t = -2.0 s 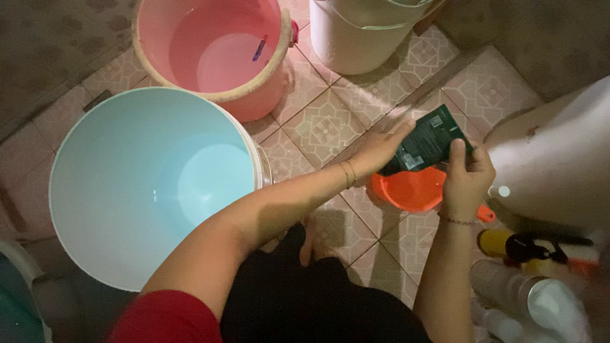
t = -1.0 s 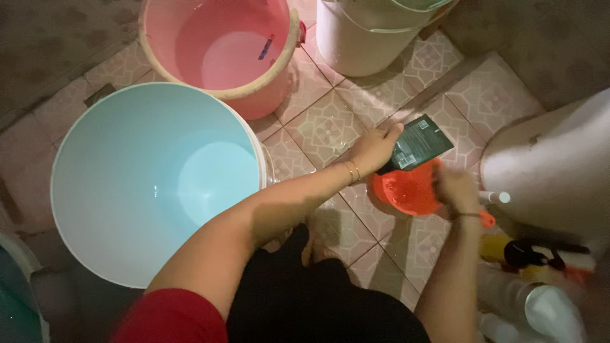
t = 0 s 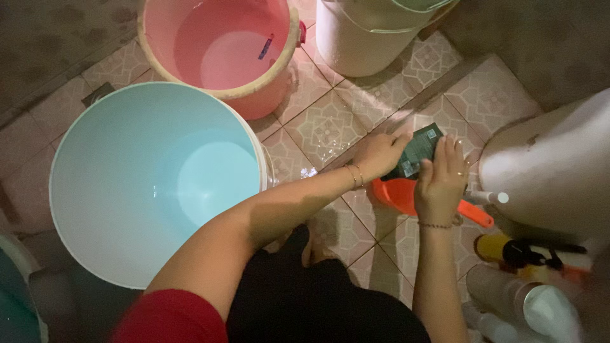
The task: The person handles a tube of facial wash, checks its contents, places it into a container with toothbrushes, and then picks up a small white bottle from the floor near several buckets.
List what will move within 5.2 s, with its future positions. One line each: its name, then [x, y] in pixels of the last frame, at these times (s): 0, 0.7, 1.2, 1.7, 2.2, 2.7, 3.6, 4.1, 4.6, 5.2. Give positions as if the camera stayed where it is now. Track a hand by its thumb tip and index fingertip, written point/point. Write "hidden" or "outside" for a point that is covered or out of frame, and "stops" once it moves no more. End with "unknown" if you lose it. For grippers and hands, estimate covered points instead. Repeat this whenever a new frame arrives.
dark green facial wash tube: [417, 152] [415, 159] [421, 168] [424, 166] [427, 164] [428, 161] [438, 148] [438, 138] [434, 140] [422, 134]
left hand: [410, 135]/[397, 156] [414, 139]/[407, 155] [423, 148]/[408, 164] [423, 146]/[411, 159] [423, 145]/[410, 160] [422, 140]/[410, 155] [419, 132]/[411, 144] [425, 144]/[413, 123] [409, 125]/[410, 131] [410, 125]/[414, 132]
right hand: [423, 157]/[442, 138] [422, 155]/[432, 139] [456, 140]/[454, 158] [463, 142]/[455, 159] [463, 153]/[454, 162] [462, 158]/[455, 162] [409, 149]/[401, 154] [424, 156]/[415, 168] [432, 157]/[419, 166] [406, 173]/[411, 182]

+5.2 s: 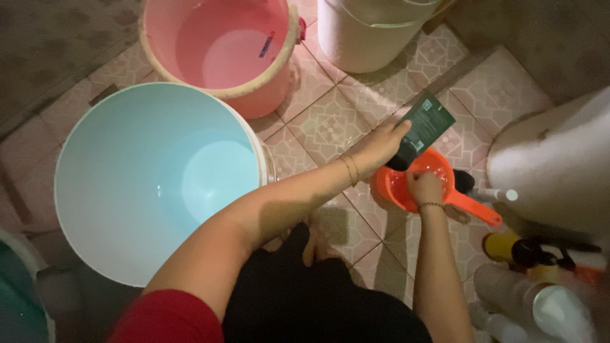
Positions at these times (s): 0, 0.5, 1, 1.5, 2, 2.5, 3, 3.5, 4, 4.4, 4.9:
dark green facial wash tube: [420, 131] [416, 127] [423, 111] [425, 107] [426, 109] [427, 109] [447, 123] [446, 122] [439, 124] [434, 125] [427, 133]
left hand: [408, 122]/[413, 129] [405, 124]/[417, 139] [406, 118]/[417, 118] [404, 112]/[419, 117] [411, 114]/[422, 121] [409, 116]/[420, 119] [432, 151]/[427, 133] [433, 151]/[420, 129] [412, 124]/[415, 132] [410, 115]/[422, 124] [406, 116]/[411, 128]
right hand: [407, 170]/[413, 179] [416, 137]/[407, 144] [416, 141]/[418, 136] [429, 141]/[426, 130] [429, 142]/[426, 130] [429, 145]/[425, 133] [452, 148]/[438, 138] [448, 149]/[433, 130] [436, 153]/[425, 139] [429, 158]/[426, 163] [440, 167]/[447, 173]

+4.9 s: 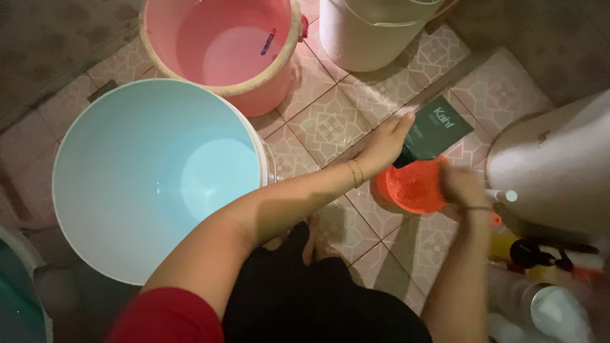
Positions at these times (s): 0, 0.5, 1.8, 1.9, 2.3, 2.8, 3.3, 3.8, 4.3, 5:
dark green facial wash tube: [429, 133] [427, 138] [431, 135] [432, 136] [433, 143] [431, 149] [428, 137] [415, 139] [425, 133] [429, 151]
left hand: [408, 117]/[412, 129] [407, 122]/[413, 132] [412, 120]/[418, 128] [413, 123]/[421, 133] [415, 127]/[421, 132] [421, 129]/[421, 139] [418, 129]/[414, 139] [411, 137]/[402, 141] [411, 124]/[416, 131] [418, 136]/[424, 142]
right hand: [441, 168]/[447, 173] [413, 156]/[413, 136] [401, 171]/[418, 141] [408, 166]/[422, 140] [421, 164]/[430, 139] [433, 160]/[443, 137] [409, 177]/[415, 183] [437, 139]/[432, 164] [401, 163]/[417, 136] [417, 162]/[428, 134]

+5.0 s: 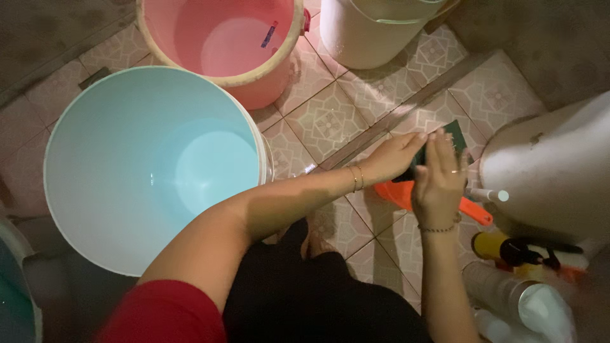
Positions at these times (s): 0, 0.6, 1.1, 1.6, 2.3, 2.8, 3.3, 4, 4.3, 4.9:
dark green facial wash tube: [434, 152] [429, 155] [433, 148] [438, 159] [438, 178] [437, 173] [439, 172] [438, 160] [434, 160] [432, 152]
left hand: [423, 136]/[428, 143] [425, 137]/[423, 148] [424, 134]/[426, 140] [431, 140]/[434, 152] [436, 157]/[435, 164] [435, 150]/[437, 155] [435, 151]/[436, 156] [430, 138]/[428, 148] [429, 139]/[428, 147] [423, 132]/[419, 144]
right hand: [423, 162]/[434, 135] [432, 155]/[445, 131] [417, 172]/[432, 145] [480, 161]/[487, 152] [484, 154]/[467, 168] [480, 149]/[463, 167] [482, 154]/[468, 163] [477, 165]/[472, 158] [468, 160]/[473, 151] [431, 164]/[457, 140]

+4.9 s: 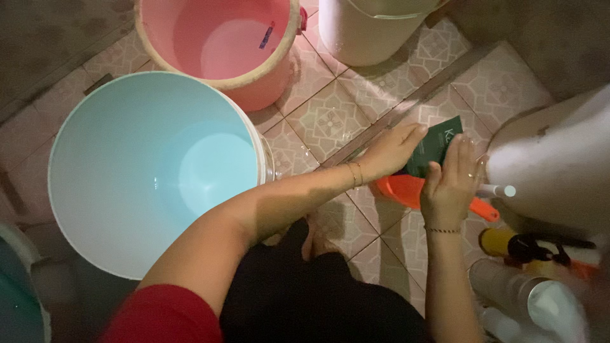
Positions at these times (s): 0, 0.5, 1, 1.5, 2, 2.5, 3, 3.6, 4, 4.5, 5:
dark green facial wash tube: [432, 149] [429, 151] [425, 132] [421, 131] [422, 132] [431, 127] [436, 132] [437, 131] [438, 126] [451, 128] [448, 131]
left hand: [422, 128]/[419, 140] [424, 129]/[424, 136] [414, 124]/[416, 125] [411, 120]/[414, 125] [415, 126]/[418, 120] [407, 117]/[413, 119] [410, 122]/[416, 123] [415, 115]/[426, 117] [413, 115]/[422, 115] [437, 159]/[429, 135] [433, 153]/[425, 141]
right hand: [430, 161]/[456, 135] [419, 155]/[442, 128] [435, 164]/[435, 168] [411, 167]/[417, 182] [416, 144]/[409, 140] [393, 168]/[410, 142] [405, 166]/[412, 146] [410, 169]/[412, 146] [409, 169]/[416, 145] [456, 153]/[455, 144] [459, 152]/[460, 139]

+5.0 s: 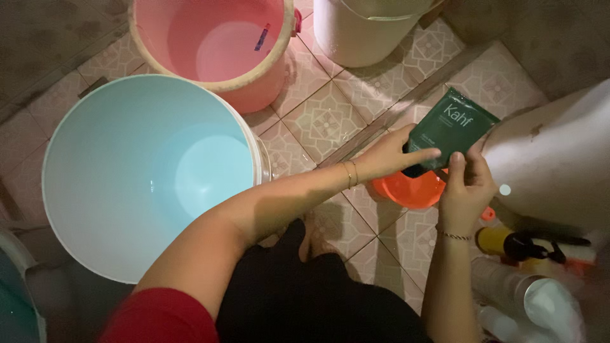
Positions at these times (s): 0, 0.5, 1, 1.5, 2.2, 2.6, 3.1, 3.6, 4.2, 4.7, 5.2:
dark green facial wash tube: [446, 132] [442, 134] [440, 138] [433, 141] [432, 139] [430, 143] [423, 153] [420, 154] [414, 152] [413, 155] [410, 157]
left hand: [431, 155]/[423, 143] [431, 162]/[430, 142] [433, 162]/[423, 145] [431, 162]/[416, 136] [433, 141]/[431, 125] [418, 126]/[432, 144] [429, 139]/[420, 133] [422, 130]/[413, 138] [417, 126]/[414, 132] [420, 147]/[412, 131] [414, 123]/[408, 137]
right hand: [457, 154]/[458, 141] [453, 159]/[454, 146] [449, 161]/[448, 151] [447, 162]/[448, 150] [419, 153]/[432, 148] [455, 149]/[464, 134] [448, 154]/[444, 148] [452, 157]/[439, 159] [433, 166]/[437, 164] [467, 132]/[462, 126] [438, 148]/[425, 147]

